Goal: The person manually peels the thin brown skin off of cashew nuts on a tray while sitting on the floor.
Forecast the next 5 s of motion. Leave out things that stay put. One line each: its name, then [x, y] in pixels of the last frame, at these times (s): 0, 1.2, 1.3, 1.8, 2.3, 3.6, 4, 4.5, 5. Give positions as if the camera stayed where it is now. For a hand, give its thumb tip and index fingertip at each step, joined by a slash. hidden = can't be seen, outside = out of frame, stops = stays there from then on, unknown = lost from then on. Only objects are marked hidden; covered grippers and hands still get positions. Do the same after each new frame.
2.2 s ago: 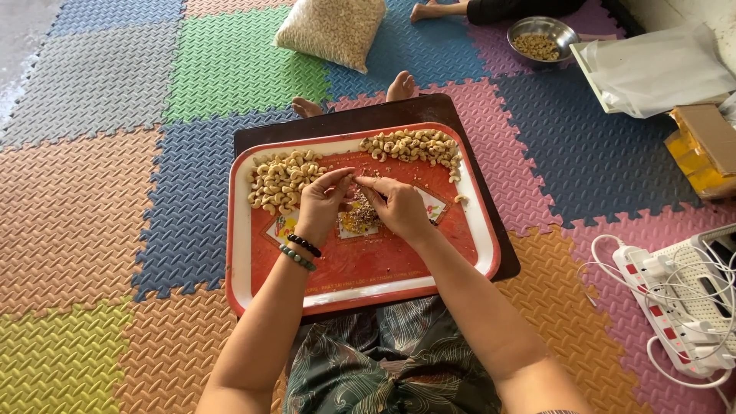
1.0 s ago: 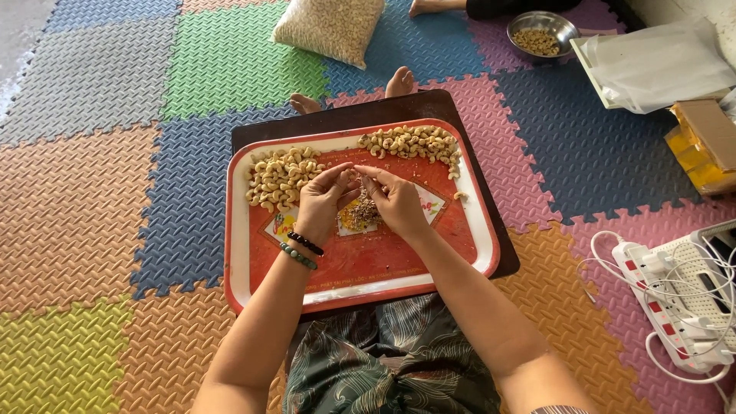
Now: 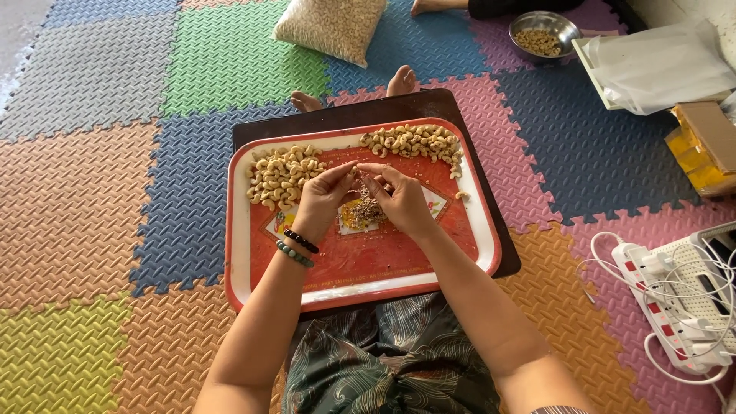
left hand: [348, 179]/[351, 162] [351, 178]/[354, 170] [351, 178]/[355, 169] [350, 178]/[355, 173] [353, 179]/[359, 175] [349, 179]/[348, 163] [347, 176]/[346, 161] [351, 179]/[348, 163] [348, 176]/[351, 168]

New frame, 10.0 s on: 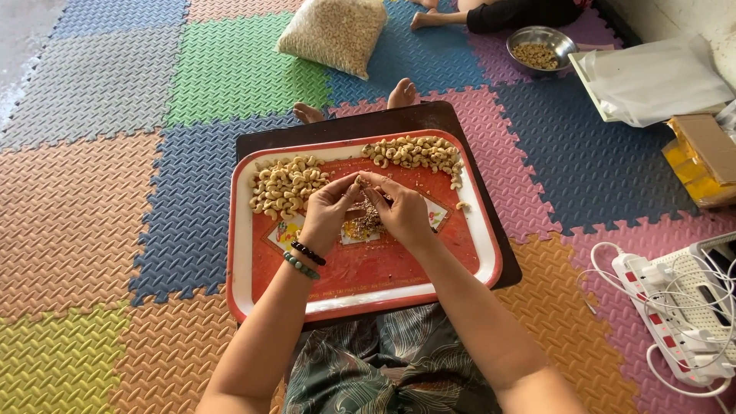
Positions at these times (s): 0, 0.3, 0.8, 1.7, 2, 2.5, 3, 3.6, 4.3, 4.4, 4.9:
small black-handled peeling knife: [388, 198] [389, 198] [397, 203] [397, 193] [475, 194] [398, 191] [395, 186] [391, 198] [399, 205] [400, 205] [391, 200]
cashew nut: [358, 181] [357, 179] [357, 182] [383, 183] [460, 192] hidden hidden hidden hidden hidden hidden
cashew nut: hidden hidden hidden hidden hidden [375, 189] [358, 184] stops
left hand: [357, 184]/[358, 174] [353, 183]/[357, 174] [359, 183]/[357, 178] [345, 187]/[340, 179] [314, 179]/[317, 163] [366, 196]/[367, 177] [355, 181]/[358, 175] [355, 186]/[358, 172] [354, 185]/[359, 180] stops
right hand: [363, 190]/[360, 175] [368, 188]/[362, 175] [370, 192]/[360, 179] [384, 182]/[375, 169] [467, 208]/[457, 176] [381, 196]/[376, 163] [373, 183]/[373, 163] [371, 193]/[363, 177] [371, 194]/[362, 185] [373, 193]/[364, 185] [370, 193]/[365, 177]

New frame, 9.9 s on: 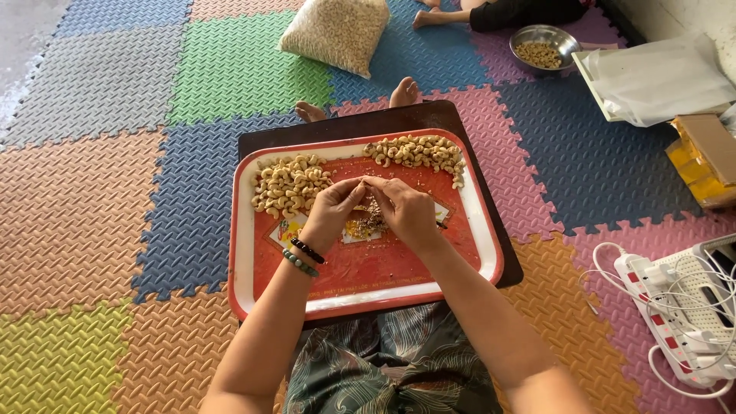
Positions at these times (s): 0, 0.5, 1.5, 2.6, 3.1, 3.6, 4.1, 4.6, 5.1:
small black-handled peeling knife: [393, 201] [393, 199] [397, 200] [492, 209] [403, 176] [394, 181] [387, 197] [387, 199] [397, 201]
cashew nut: [363, 182] [363, 184] [364, 187] [460, 187] hidden hidden hidden hidden hidden
left hand: [358, 187]/[363, 177] [365, 193]/[360, 175] [365, 192]/[365, 182] [385, 218]/[397, 207] [370, 195]/[376, 175] [370, 189]/[366, 171] [359, 187]/[359, 175] stops
right hand: [373, 190]/[366, 181] [371, 190]/[365, 179] [377, 187]/[371, 177] [457, 197]/[455, 167] [384, 183]/[392, 152] [370, 184]/[378, 154] [368, 194]/[362, 175] [364, 190]/[358, 175] [374, 187]/[363, 174]

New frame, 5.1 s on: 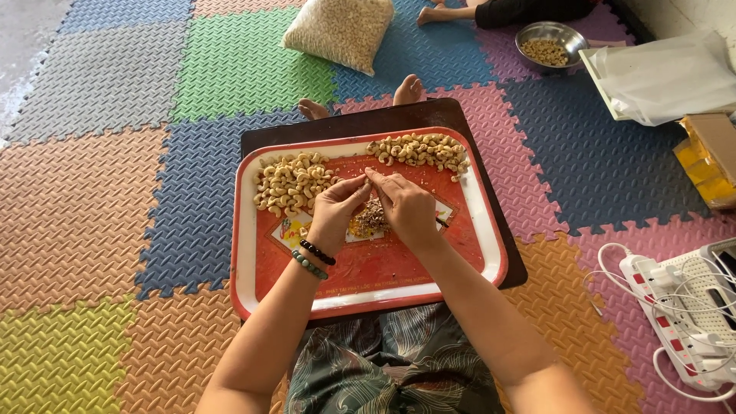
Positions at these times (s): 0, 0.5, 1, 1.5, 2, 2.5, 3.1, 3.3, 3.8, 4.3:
small black-handled peeling knife: [400, 200] [393, 198] [398, 201] [397, 198] [396, 203] [393, 204] [479, 197] [449, 180] [412, 188] [404, 203]
cashew nut: [367, 178] [365, 179] [365, 177] [363, 183] [366, 182] [363, 186] [454, 176] hidden hidden hidden
cashew nut: hidden hidden hidden hidden hidden hidden hidden [354, 181] [376, 186] [372, 181]
left hand: [368, 187]/[365, 176] [363, 184]/[364, 175] [364, 183]/[362, 174] [353, 181]/[357, 178] [358, 185]/[359, 182] [356, 183]/[357, 185] [329, 169]/[317, 156] [357, 183]/[355, 171] [372, 190]/[371, 180] [372, 191]/[368, 173]
right hand: [377, 186]/[367, 174] [372, 191]/[367, 173] [377, 185]/[370, 171] [376, 190]/[369, 174] [374, 190]/[368, 180] [373, 192]/[365, 182] [451, 184]/[457, 151] [426, 183]/[432, 155] [391, 180]/[389, 161] [379, 192]/[371, 181]

